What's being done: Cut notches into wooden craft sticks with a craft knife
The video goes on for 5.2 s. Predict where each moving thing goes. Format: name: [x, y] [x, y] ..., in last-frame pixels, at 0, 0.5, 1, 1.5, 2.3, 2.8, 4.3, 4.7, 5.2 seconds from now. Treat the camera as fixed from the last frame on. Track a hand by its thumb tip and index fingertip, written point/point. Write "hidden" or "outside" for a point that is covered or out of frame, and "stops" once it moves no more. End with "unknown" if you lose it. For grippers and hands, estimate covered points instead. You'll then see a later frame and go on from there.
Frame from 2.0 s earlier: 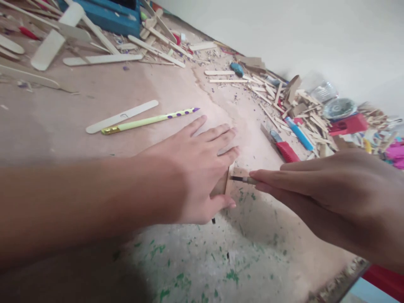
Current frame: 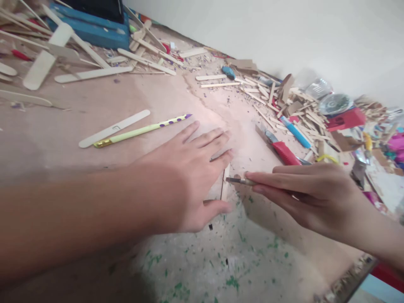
right hand: [256, 187]/[244, 181] [266, 185]/[250, 188] [257, 190]/[244, 184] [269, 187]/[250, 177] [267, 184]/[252, 179] [250, 183]/[239, 174] [268, 189]/[248, 177] [251, 186]/[240, 176] [254, 188]/[241, 177]

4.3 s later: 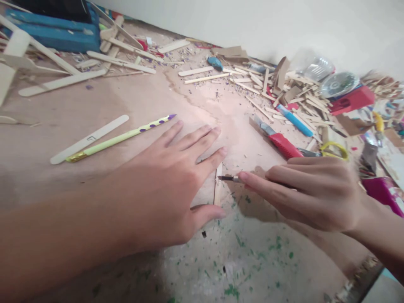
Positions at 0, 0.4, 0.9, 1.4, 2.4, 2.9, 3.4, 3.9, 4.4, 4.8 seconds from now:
slim craft knife: [238, 179] [235, 182] [234, 182] [238, 181] [239, 177] [233, 180] [239, 178] [242, 180] [244, 174] [243, 169]
left hand: [224, 204]/[223, 151] [225, 206]/[222, 152] [226, 204]/[222, 151] [224, 206]/[223, 151] [226, 206]/[223, 151] [225, 206]/[223, 152] [231, 207]/[222, 151] [183, 167]/[218, 163] [202, 166]/[213, 164] [200, 164]/[213, 164]
right hand: [264, 188]/[242, 176] [246, 185]/[233, 175] [249, 188]/[234, 177] [248, 188]/[234, 177] [250, 182]/[236, 174] [243, 185]/[232, 174] [247, 181]/[234, 171] [248, 183]/[236, 174] [253, 178]/[242, 170] [252, 174]/[239, 163]

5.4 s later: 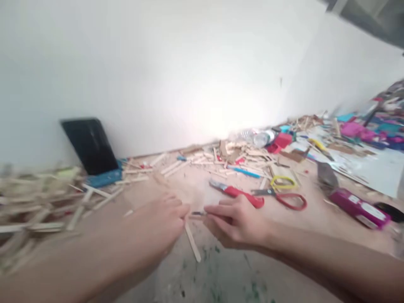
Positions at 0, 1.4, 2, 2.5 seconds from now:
slim craft knife: [206, 215] [213, 201] [213, 198] [211, 203]
wooden craft stick with pencil marks: hidden [176, 261] [164, 243] [182, 257]
right hand: [214, 205]/[208, 208] [205, 212]/[207, 202] [209, 204]/[213, 202] [207, 211]/[208, 200]

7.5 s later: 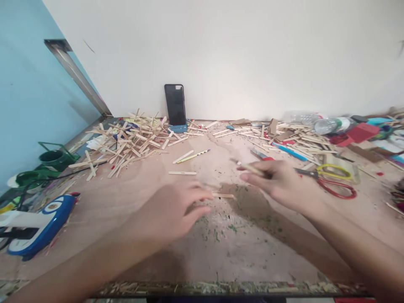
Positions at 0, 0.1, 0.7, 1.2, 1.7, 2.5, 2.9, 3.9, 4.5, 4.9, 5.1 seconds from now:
slim craft knife: [251, 169] [241, 182] [236, 194] [228, 206] [227, 204] [226, 202] [224, 204] [226, 204] stops
wooden craft stick with pencil marks: [219, 195] [220, 196] [212, 199] [216, 209] [216, 203] [214, 202] [213, 202] [212, 202] [217, 212] [215, 204] [214, 197]
left hand: [208, 206]/[208, 207] [206, 201]/[208, 207] [204, 199]/[204, 207] [201, 197]/[206, 207] [200, 202]/[204, 215] [207, 205]/[204, 217] [207, 207]/[204, 217] [214, 219]/[211, 226] [205, 202]/[212, 203] [201, 203]/[203, 211] [201, 202]/[206, 209]
right hand: [235, 179]/[241, 186] [231, 182]/[236, 190] [232, 194]/[227, 199] [231, 206]/[223, 207] [233, 206]/[226, 205] [230, 205]/[222, 205] [229, 206]/[220, 204] [231, 207]/[223, 203] [235, 203]/[228, 203] [239, 204]/[228, 204] [239, 203]/[229, 203]

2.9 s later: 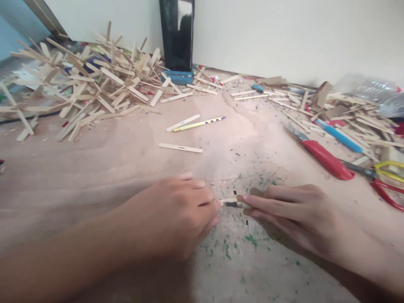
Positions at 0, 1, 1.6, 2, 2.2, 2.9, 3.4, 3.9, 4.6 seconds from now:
slim craft knife: [243, 205] [247, 206] [252, 207] [251, 210] [252, 207] [253, 204] [248, 205] stops
wooden craft stick with pencil marks: [227, 201] [228, 202] [234, 220] [230, 203] [228, 191] [231, 204] stops
left hand: [220, 211]/[209, 219] [236, 241]/[222, 235] [218, 204]/[224, 200] [208, 199]/[209, 209] [208, 198]/[214, 206] [199, 190]/[209, 208] [197, 193]/[209, 211] [203, 201]/[206, 216] [195, 203]/[203, 222]
right hand: [253, 211]/[236, 202] [257, 214]/[241, 202] [269, 213]/[251, 205] [276, 214]/[252, 208] [277, 213]/[254, 206] [271, 209]/[252, 202] [262, 211]/[243, 202] [259, 212]/[242, 204] [268, 217]/[245, 204]

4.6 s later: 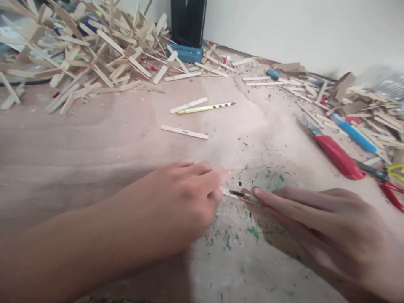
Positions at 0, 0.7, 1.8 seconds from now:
left hand: [198, 191]/[204, 211] [198, 191]/[204, 207] [203, 190]/[211, 201]
right hand: [275, 211]/[251, 196] [270, 207]/[251, 195] [265, 203]/[247, 194]

